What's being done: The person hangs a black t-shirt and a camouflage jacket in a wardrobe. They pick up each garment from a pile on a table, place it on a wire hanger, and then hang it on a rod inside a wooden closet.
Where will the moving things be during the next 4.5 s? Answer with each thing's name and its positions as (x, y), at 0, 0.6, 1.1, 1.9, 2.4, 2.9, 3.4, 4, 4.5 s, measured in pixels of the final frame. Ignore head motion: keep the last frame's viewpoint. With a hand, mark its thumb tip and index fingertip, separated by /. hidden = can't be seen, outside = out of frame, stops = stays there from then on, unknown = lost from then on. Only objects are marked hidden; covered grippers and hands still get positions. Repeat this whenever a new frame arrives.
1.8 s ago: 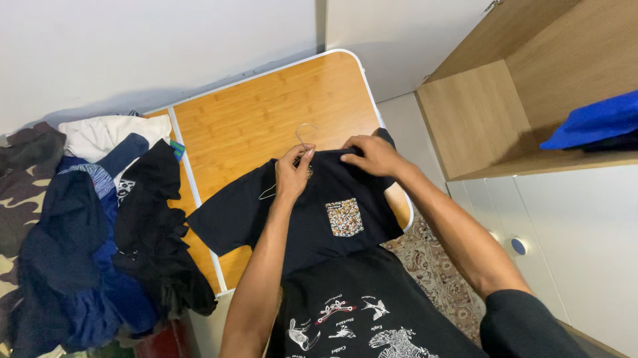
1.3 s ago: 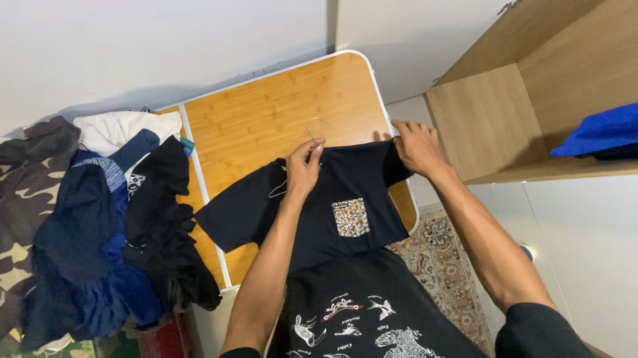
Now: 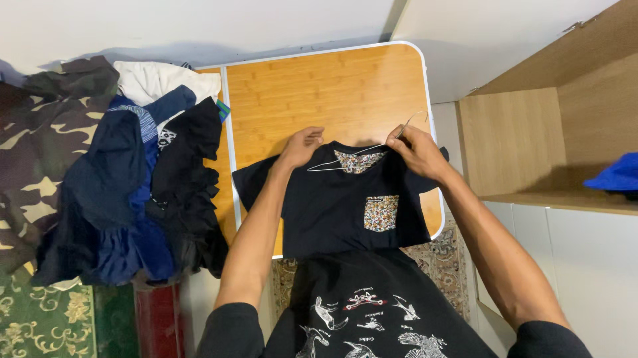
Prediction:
black t-shirt with patterned pocket: (351, 201) (348, 200) (344, 201) (346, 203) (348, 202) (347, 195) (354, 163) (351, 193) (413, 174)
wire hanger: (374, 148) (384, 142) (377, 141) (358, 132) (337, 131) (330, 113) (341, 25) (371, 77) (463, 128)
left hand: (322, 138)/(322, 129) (314, 150)/(313, 148) (300, 151)/(299, 150) (305, 150)/(300, 147) (302, 147)/(298, 146) (295, 135)/(289, 133) (274, 79)/(270, 78) (316, 134)/(316, 132) (451, 257)/(455, 199)
right hand: (390, 140)/(392, 143) (402, 129)/(403, 133) (393, 132)/(394, 136) (364, 125)/(369, 127) (345, 125)/(346, 119) (391, 128)/(393, 126) (436, 57)/(446, 53) (370, 143)/(375, 123) (453, 201)/(453, 178)

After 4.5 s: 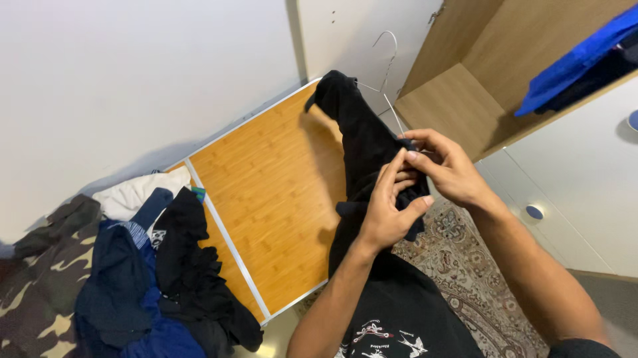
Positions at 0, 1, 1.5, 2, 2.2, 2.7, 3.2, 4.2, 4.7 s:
black t-shirt with patterned pocket: (367, 149) (563, 150) outside (630, 173) (591, 165) (632, 164) outside outside (613, 94)
wire hanger: (383, 94) outside outside outside (626, 95) outside outside outside (630, 39)
left hand: (429, 197)/(407, 151) (422, 92)/(416, 101) (620, 115)/(626, 98) (601, 88)/(593, 89) (570, 77)/(560, 80) (603, 80)/(591, 83) (626, 82)/(619, 78) outside (612, 82)/(607, 81)
right hand: (410, 154)/(401, 137) outside outside outside outside outside outside outside (611, 117)/(607, 101)

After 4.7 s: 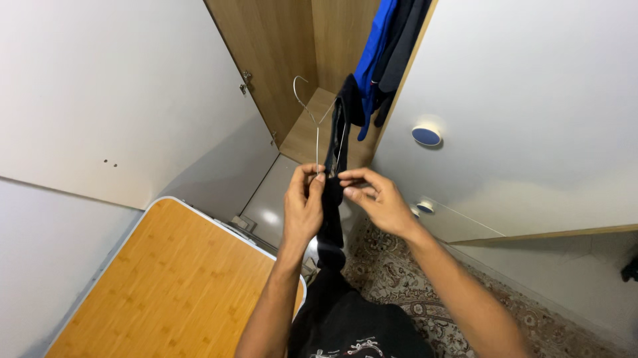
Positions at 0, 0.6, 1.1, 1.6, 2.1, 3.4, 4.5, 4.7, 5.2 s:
black t-shirt with patterned pocket: (335, 174) (303, 123) (289, 77) (307, 0) outside outside outside outside outside
wire hanger: (318, 127) (259, 74) (270, 35) outside outside outside outside outside outside
left hand: (320, 175)/(322, 169) (229, 114)/(238, 115) (253, 82)/(260, 83) (316, 15)/(316, 10) outside outside outside outside outside
right hand: (348, 190)/(342, 175) (365, 65)/(365, 67) (338, 64)/(335, 61) (312, 59)/(314, 52) outside outside outside outside outside

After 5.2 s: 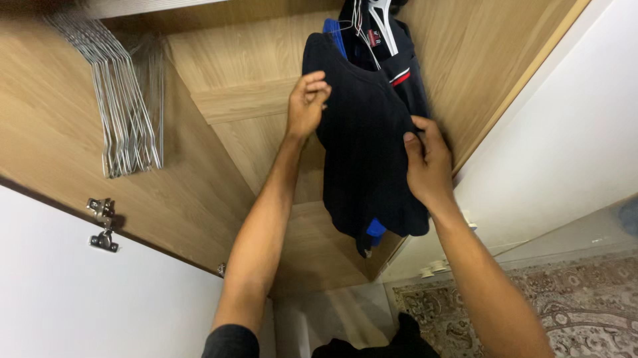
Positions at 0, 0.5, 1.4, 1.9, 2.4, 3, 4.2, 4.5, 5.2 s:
black t-shirt with patterned pocket: (367, 144) (374, 148) (342, 176) (313, 168) (274, 180) (315, 181) (333, 173) (352, 186) (366, 217)
wire hanger: (355, 30) (367, 47) (344, 79) (336, 92) (336, 92) (336, 92) (336, 92) (336, 92) (366, 88)
bright blue shirt: (375, 229) (375, 229) (375, 229) (340, 176) (328, 178) (348, 183) (371, 183) (372, 181) (367, 203)
left hand: (327, 90)/(323, 74) (332, 61)/(332, 55) (321, 110)/(308, 96) (299, 186)/(292, 171) (240, 206)/(240, 200) (342, 259)/(342, 236) (343, 161)/(340, 142) (322, 146)/(319, 139) (360, 122)/(358, 100)
right hand: (408, 134)/(405, 121) (426, 155)/(425, 152) (359, 200)/(366, 193) (346, 208)/(366, 190) (347, 211)/(351, 199) (326, 212)/(353, 182) (370, 209)/(368, 202) (363, 210)/(363, 199) (370, 150)/(365, 144)

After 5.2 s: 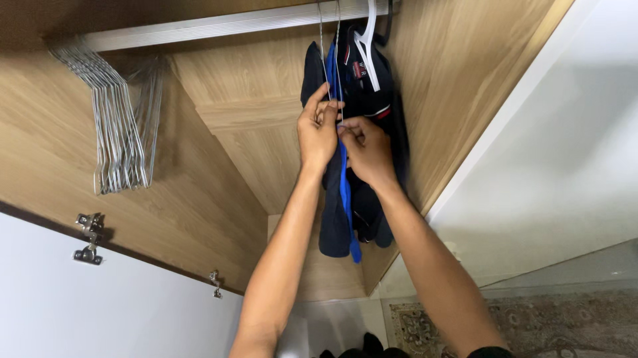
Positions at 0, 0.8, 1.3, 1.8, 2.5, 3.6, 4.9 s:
black t-shirt with patterned pocket: (332, 189) (343, 190) (293, 196) stops
wire hanger: (325, 72) (338, 69) (385, 57) stops
wire hanger: hidden hidden hidden hidden hidden (237, 89) (292, 127)
bright blue shirt: (345, 179) (358, 179) (424, 143) stops
left hand: (332, 104)/(329, 84) (343, 114)/(338, 95) (290, 188)/(286, 173) (251, 263)/(247, 250) (219, 204)/(215, 196) (240, 138)/(234, 123) (247, 196)/(245, 192)
right hand: (342, 129)/(338, 124) (353, 141)/(360, 128) (336, 209)/(340, 192) (303, 252)/(308, 250) (263, 205)/(265, 206) (241, 106)/(242, 104) (310, 150)/(305, 148)

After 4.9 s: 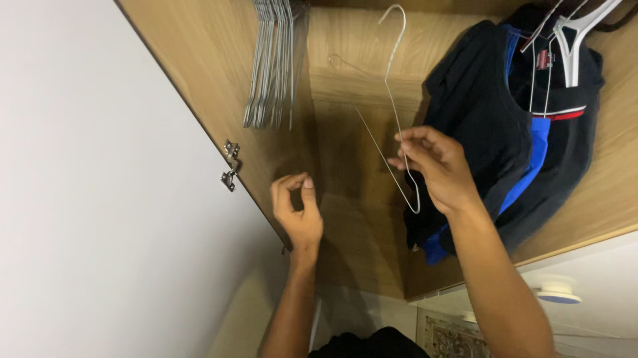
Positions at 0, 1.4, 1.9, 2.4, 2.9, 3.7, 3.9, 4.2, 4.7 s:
wire hanger: (389, 109) outside outside outside outside outside outside outside outside
left hand: (309, 178)/(304, 172) outside outside outside outside outside outside outside outside
right hand: (404, 143)/(397, 139) (304, 330)/(291, 326) outside outside outside outside outside outside outside

